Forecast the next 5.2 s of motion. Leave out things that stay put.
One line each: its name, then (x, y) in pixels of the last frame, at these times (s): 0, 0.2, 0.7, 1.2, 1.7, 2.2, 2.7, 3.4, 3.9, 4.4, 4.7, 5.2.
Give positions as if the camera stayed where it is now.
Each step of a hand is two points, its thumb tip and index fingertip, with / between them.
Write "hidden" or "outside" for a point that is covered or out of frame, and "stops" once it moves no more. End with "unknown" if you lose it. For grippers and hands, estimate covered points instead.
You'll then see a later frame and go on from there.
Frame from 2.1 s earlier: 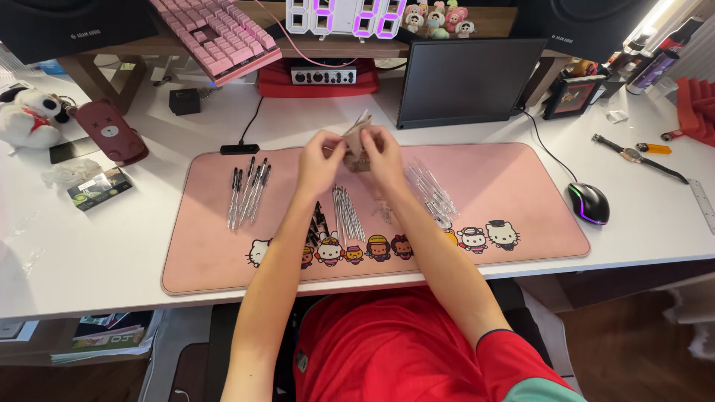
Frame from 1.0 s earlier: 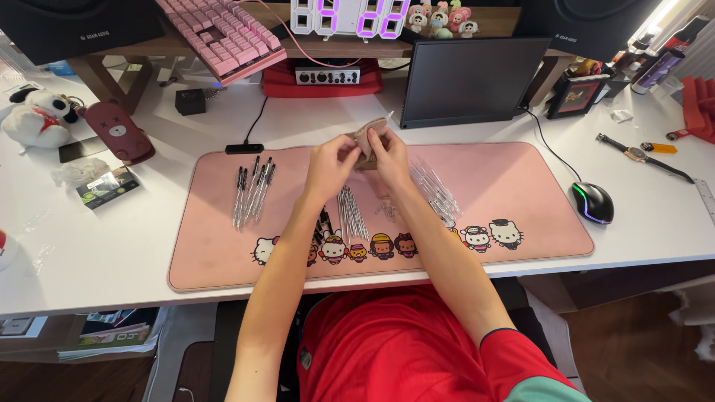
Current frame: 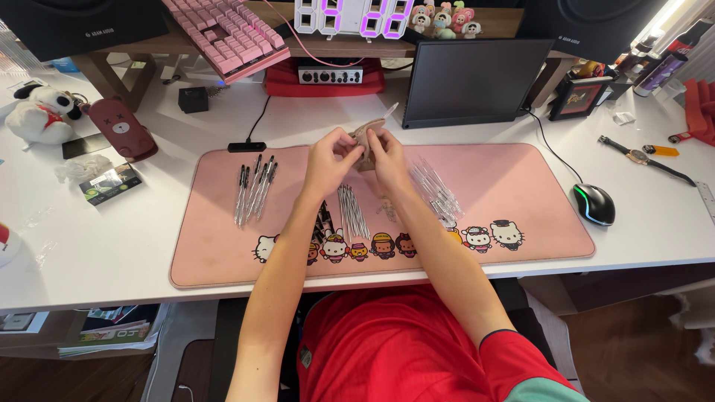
clear pen barrel: (370, 131) (363, 140) (368, 129) (358, 132) (348, 135) (336, 132) (340, 128) (356, 135) (356, 135) (357, 137) (362, 142) (367, 146)
left hand: (361, 149)/(356, 144) (361, 148)/(355, 144) (363, 151)/(356, 143) (354, 140)/(348, 131) (354, 139)/(352, 129) (346, 133)/(344, 126) (347, 127)/(348, 126) (361, 149)/(355, 149) (359, 149)/(355, 149) (359, 148)/(358, 147) (362, 151)/(358, 151) (361, 155)/(359, 150)
right hand: (364, 130)/(360, 138) (374, 128)/(369, 136) (363, 132)/(359, 140) (390, 120)/(384, 126) (381, 124)/(378, 131) (374, 128)/(370, 138) (374, 129)/(374, 137) (366, 128)/(361, 132) (366, 129)/(357, 134) (361, 130)/(355, 140) (374, 127)/(367, 135) (385, 125)/(384, 132)

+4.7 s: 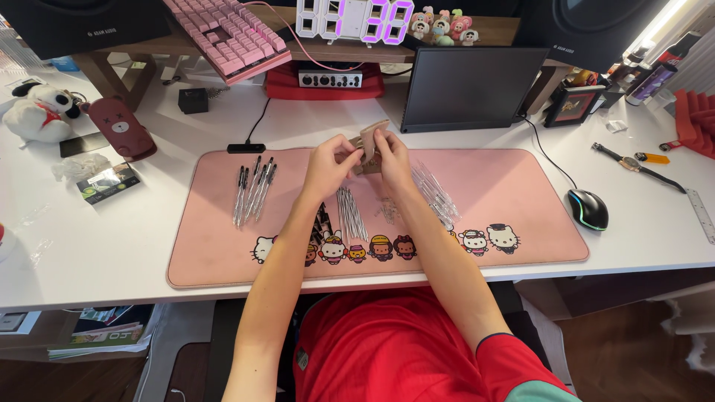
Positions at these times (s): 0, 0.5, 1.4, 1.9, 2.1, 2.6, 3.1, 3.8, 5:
brown cloth: (370, 146) (374, 147) (374, 147) (367, 150) (359, 148) (339, 159) (367, 153) stops
clear pen barrel: (362, 145) (367, 149) (368, 150) (333, 116) (315, 113) (314, 109) (317, 109) (343, 125) (365, 151)
left hand: (361, 154)/(358, 154) (360, 159)/(359, 153) (359, 156)/(361, 156) (328, 127)/(328, 121) (314, 122)/(312, 113) (313, 120)/(313, 113) (315, 119)/(315, 112) (338, 132)/(342, 124) (360, 155)/(366, 151)
right hand: (374, 131)/(367, 138) (385, 129)/(383, 136) (389, 129)/(388, 141) (382, 126)/(384, 134) (367, 123)/(372, 125) (352, 181)/(355, 178) (375, 213)/(376, 208) (383, 123)/(381, 116) (390, 131)/(388, 130)

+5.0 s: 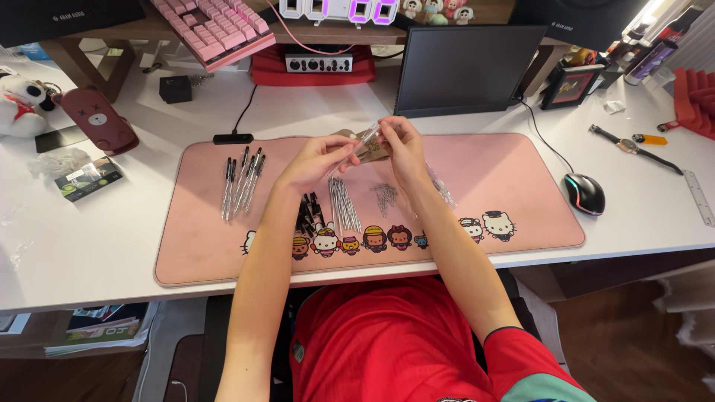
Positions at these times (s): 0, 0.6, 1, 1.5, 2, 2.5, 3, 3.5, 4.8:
clear pen barrel: (357, 144) (356, 147) (357, 144) (359, 142) (352, 144) (292, 143) (282, 181) (289, 186) (291, 185)
left hand: (352, 149)/(359, 145) (350, 146)/(357, 141) (350, 146)/(356, 141) (352, 150)/(358, 143) (355, 150)/(356, 148) (305, 149)/(297, 140) (283, 182)/(275, 181) (287, 184)/(279, 179) (292, 187)/(282, 183)
right hand: (383, 123)/(381, 122) (384, 125)/(378, 124) (382, 125)/(377, 123) (378, 127)/(374, 121) (358, 137)/(358, 124) (349, 188)/(354, 190) (350, 192)/(358, 189) (346, 193)/(353, 190) (340, 191)/(348, 183)

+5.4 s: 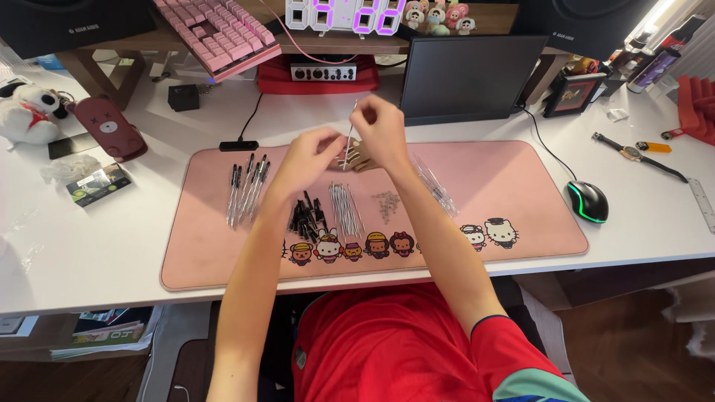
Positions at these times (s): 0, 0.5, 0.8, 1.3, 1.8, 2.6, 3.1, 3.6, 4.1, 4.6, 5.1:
brown cloth: (360, 157) (342, 155) (339, 155) (357, 140) (354, 145) (356, 145) (361, 146) (358, 147) stops
white pen refill: (350, 136) (321, 112) (326, 107) (355, 126) (355, 130) (356, 131) (354, 138) (339, 130) (342, 132) (341, 134) (339, 142)
left hand: (347, 140)/(352, 143) (325, 130)/(326, 129) (327, 125)/(329, 123) (357, 143)/(354, 138) (355, 149)/(352, 145) (350, 145)/(350, 141) (351, 143)/(349, 139) (343, 128)/(340, 121) (350, 133)/(348, 125) (352, 134)/(350, 126) (337, 127)/(342, 129)
right hand: (356, 113)/(353, 115) (331, 159)/(336, 151) (336, 149)/(340, 145) (365, 126)/(361, 125) (358, 133)/(356, 138) (359, 129)/(358, 136) (367, 124)/(365, 135) (368, 125)/(370, 139) (367, 124)/(370, 136) (365, 124)/(367, 135) (367, 123)/(365, 132)

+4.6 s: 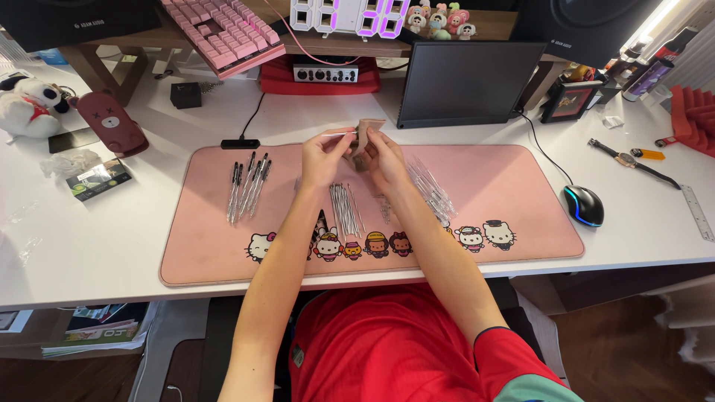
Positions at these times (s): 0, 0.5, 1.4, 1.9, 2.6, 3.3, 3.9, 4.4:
white pen refill: (342, 134) (340, 142) (354, 135) (360, 141) (364, 140) (364, 140) (364, 140) (359, 136)
left hand: (353, 135)/(352, 126) (339, 127)/(344, 130) (355, 144)/(351, 145) (357, 147)/(357, 147) (357, 146)/(356, 146) (358, 144)/(356, 146) (357, 145)/(355, 146) (347, 142)/(349, 140)

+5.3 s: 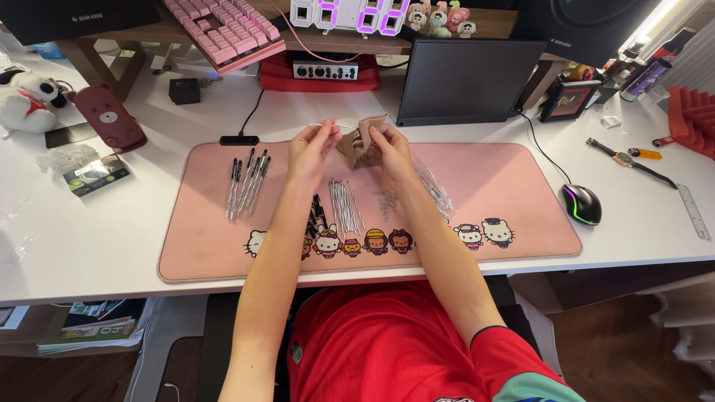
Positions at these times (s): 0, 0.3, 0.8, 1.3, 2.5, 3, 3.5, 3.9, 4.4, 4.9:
white pen refill: (332, 126) (332, 126) (334, 125) (320, 120) (352, 125) (376, 122) (375, 125) (378, 126) (377, 131) (382, 131)
left hand: (329, 121)/(332, 121) (330, 122)/(333, 121) (333, 121)/(335, 119) (310, 111)/(317, 118) (345, 127)/(335, 126) (291, 149)/(287, 153) (299, 180)/(292, 175) (297, 165)/(290, 170) (303, 166)/(294, 170) (304, 162)/(300, 164)
right hand: (367, 125)/(366, 133) (366, 125)/(364, 132) (365, 126)/(364, 132) (365, 140)/(372, 130) (376, 122)/(370, 116) (390, 119)/(385, 113) (387, 120)/(383, 115) (390, 119)/(387, 118) (388, 120)/(386, 112) (389, 121)/(396, 115)

